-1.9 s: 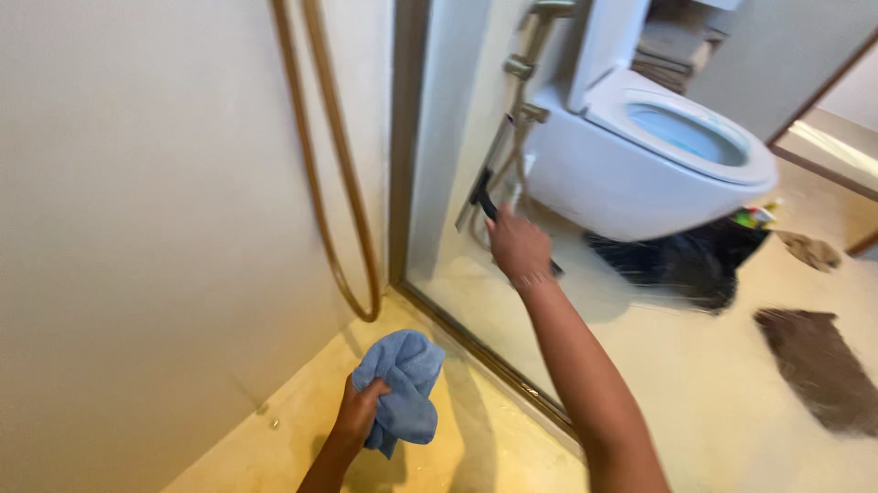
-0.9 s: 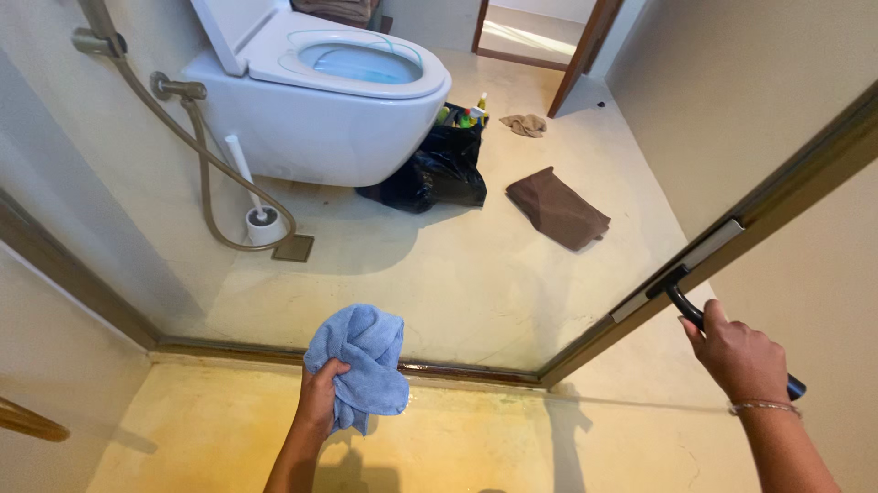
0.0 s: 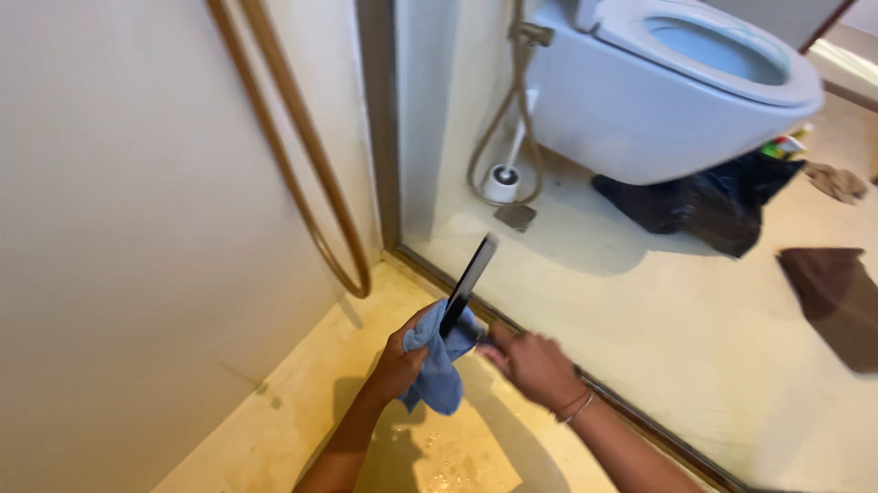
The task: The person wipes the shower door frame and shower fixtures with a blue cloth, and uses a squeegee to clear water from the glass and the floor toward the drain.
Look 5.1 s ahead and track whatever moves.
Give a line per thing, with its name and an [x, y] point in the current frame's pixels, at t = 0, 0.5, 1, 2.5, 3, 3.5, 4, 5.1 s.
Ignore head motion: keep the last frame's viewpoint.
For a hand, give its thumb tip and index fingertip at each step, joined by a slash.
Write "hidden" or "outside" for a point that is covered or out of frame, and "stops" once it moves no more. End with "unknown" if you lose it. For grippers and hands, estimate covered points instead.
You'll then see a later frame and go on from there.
blue cloth: [438, 359] [381, 359] [410, 358] [468, 366] [404, 372] [355, 388] [371, 384] [524, 439]
black and silver squeegee: [462, 311] [416, 169] [496, 226] [505, 393] [415, 348] [438, 227] [428, 223] outside
left hand: [424, 348]/[439, 304] [360, 358]/[362, 316] [394, 354]/[400, 312] [453, 364]/[463, 350] [391, 365]/[400, 342] [339, 393]/[342, 361] [351, 392]/[357, 359] [509, 429]/[521, 410]
right hand: [480, 349]/[497, 340] [417, 193]/[430, 193] [504, 260]/[520, 258] [501, 405]/[518, 393] [438, 390]/[446, 376] [437, 247]/[445, 241] [436, 253]/[441, 239] outside

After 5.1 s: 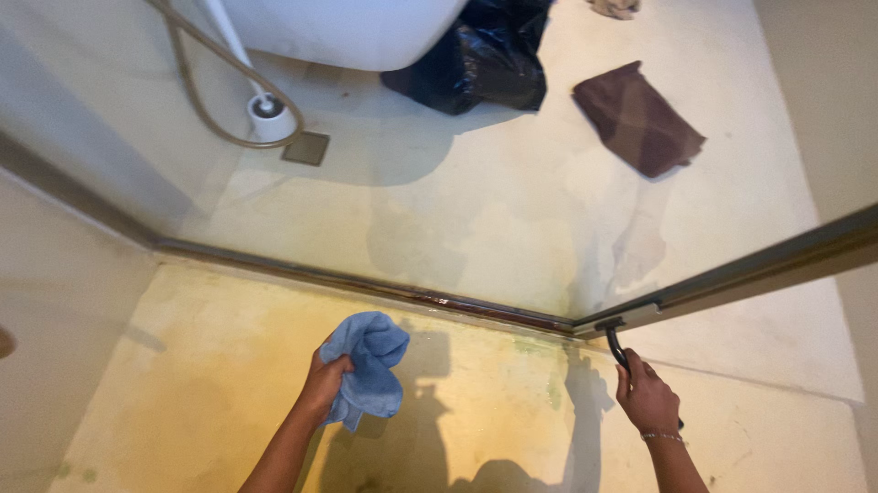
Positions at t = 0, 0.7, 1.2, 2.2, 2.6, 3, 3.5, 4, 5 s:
blue cloth: [368, 366] outside outside outside outside outside outside outside outside
black and silver squeegee: [612, 329] [199, 465] [80, 484] outside [120, 492] [142, 490] outside [136, 487] [161, 479]
left hand: [348, 364]/[359, 340] outside/[177, 451] outside outside outside outside outside outside outside
right hand: [618, 368]/[625, 351] [250, 472]/[233, 459] [101, 487]/[92, 473] outside outside outside outside outside/[127, 492] [144, 470]/[148, 469]

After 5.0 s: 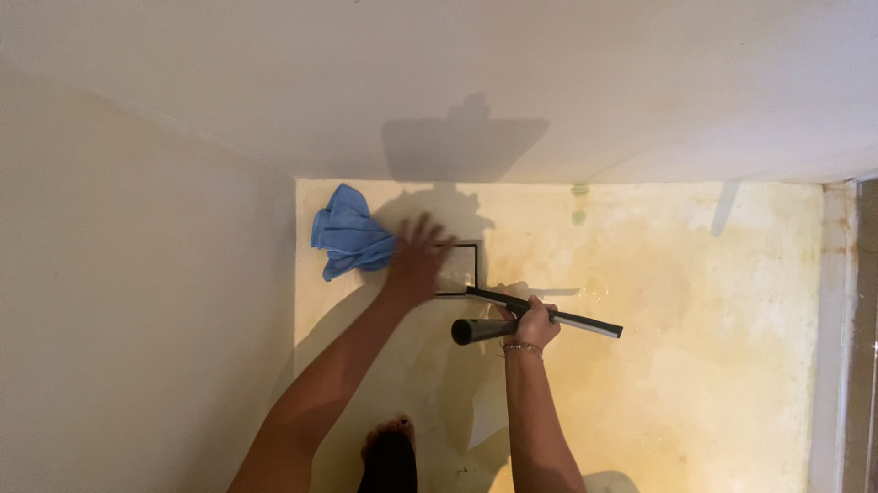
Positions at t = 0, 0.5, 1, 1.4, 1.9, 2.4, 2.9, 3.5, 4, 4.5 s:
black and silver squeegee: [527, 314] [528, 332] [529, 334] [526, 337] [544, 311] [528, 312] [532, 296] [528, 317] [524, 339] [522, 339]
left hand: [437, 270]/[454, 239] [459, 307]/[490, 274] [457, 307]/[489, 271] [455, 309]/[486, 268] [462, 310]/[480, 271] [487, 297]/[489, 282] [484, 302]/[484, 290] [483, 308]/[485, 297] [486, 319]/[491, 312] [476, 304]/[481, 301]
right hand: [533, 297]/[536, 304] [538, 315]/[540, 324] [545, 316]/[545, 325] [548, 319]/[545, 327] [550, 291]/[553, 300] [512, 292]/[505, 286] [522, 276]/[519, 283] [537, 296]/[526, 298] [536, 323]/[524, 328] [533, 319]/[522, 325]

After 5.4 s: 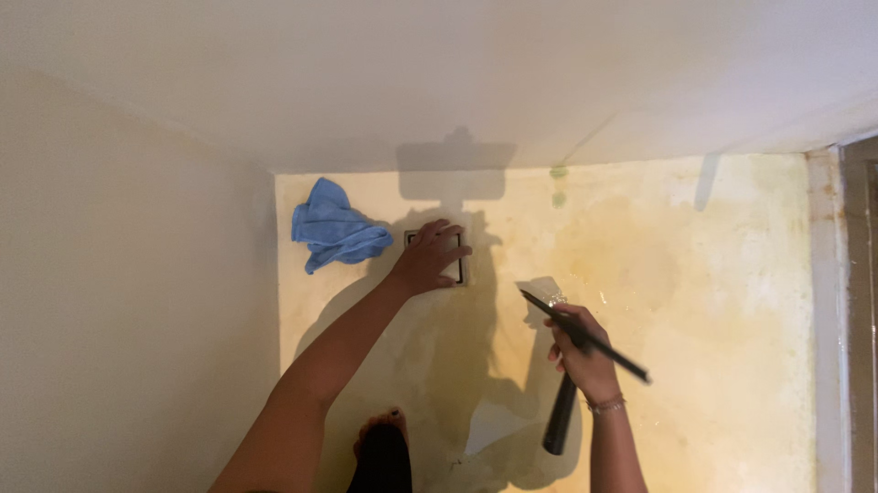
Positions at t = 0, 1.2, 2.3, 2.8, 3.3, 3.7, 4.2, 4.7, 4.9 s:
black and silver squeegee: [575, 334] [513, 294] [568, 326] [607, 479] [582, 449] [507, 347] [483, 276] [495, 398] [489, 439]
square drain cover: [435, 257] [432, 262] [433, 256] [407, 247] [351, 293] [343, 295] [332, 289] [336, 304] [336, 304]
left hand: [452, 285]/[468, 250] [451, 285]/[465, 259] [448, 284]/[456, 275] [390, 236]/[404, 210] [334, 280]/[336, 251] [331, 286]/[334, 258] [318, 280]/[320, 254] [343, 245]/[364, 212] [351, 237]/[364, 215]
right hand: [555, 330]/[557, 310] [503, 279]/[493, 277] [557, 313]/[553, 303] [600, 476]/[604, 454] [576, 455]/[586, 450] [501, 358]/[511, 350] [476, 285]/[489, 279] [489, 411]/[503, 410] [479, 442]/[499, 432]

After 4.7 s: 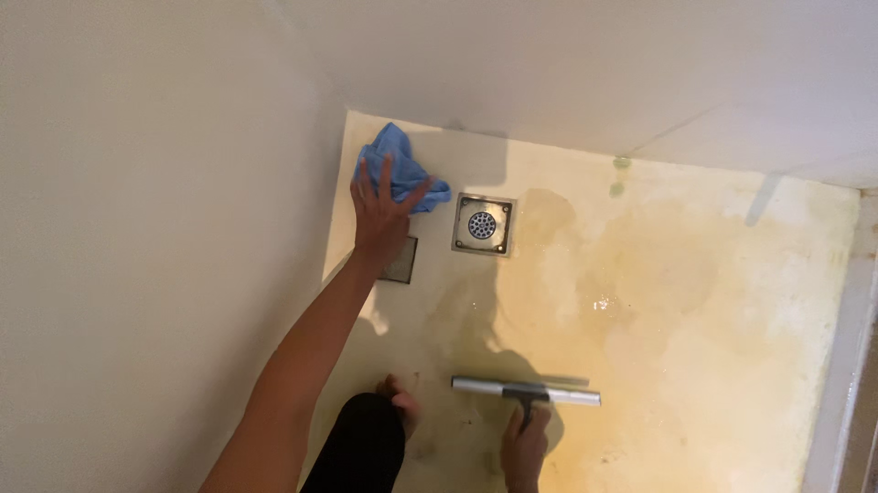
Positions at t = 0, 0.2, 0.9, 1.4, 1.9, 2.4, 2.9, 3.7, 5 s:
blue cloth: [398, 170] [399, 172] [383, 163] [392, 176] [413, 190] [424, 188] [419, 189] [422, 179] [381, 194]
black and silver squeegee: [525, 394] [508, 437] [494, 298] [533, 261] [675, 412] [612, 317] [514, 247] [732, 327] [524, 322]
left hand: [397, 210]/[426, 177] [403, 205]/[421, 182] [387, 183]/[371, 158] [389, 178]/[368, 162] [390, 194]/[381, 169] [395, 193]/[390, 170] [392, 194]/[384, 172] [387, 188]/[382, 166] [363, 199]/[353, 175]
right hand: [517, 408]/[531, 408] [498, 439]/[519, 432] [487, 304]/[503, 305] [529, 267]/[538, 262] [666, 409]/[684, 407] [611, 328]/[621, 318] [513, 253]/[520, 241] [727, 327]/[739, 328] [522, 327]/[529, 321]

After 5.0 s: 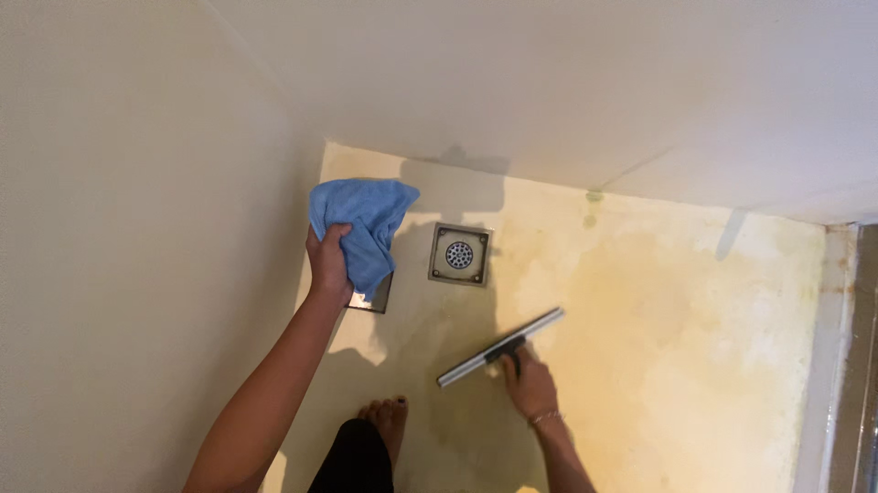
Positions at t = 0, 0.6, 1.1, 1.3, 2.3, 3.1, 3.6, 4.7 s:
blue cloth: [362, 226] [369, 232] [401, 245] [422, 248] [493, 304] [404, 233] [387, 220] [384, 218]
black and silver squeegee: [505, 349] [542, 233] [523, 346] [559, 384] [542, 403] [488, 324] [590, 357] [593, 364]
left hand: [348, 230]/[340, 207] [352, 234]/[348, 212] [388, 240]/[384, 216] [407, 246]/[403, 221] [489, 296]/[490, 270] [390, 230]/[387, 207] [371, 215]/[370, 196] [367, 214]/[371, 198]
right hand: [502, 355]/[510, 349] [535, 239]/[544, 252] [526, 346]/[532, 350] [556, 393]/[553, 399] [541, 402]/[547, 410] [482, 324]/[492, 330] [590, 363]/[597, 362] [593, 369]/[604, 367]

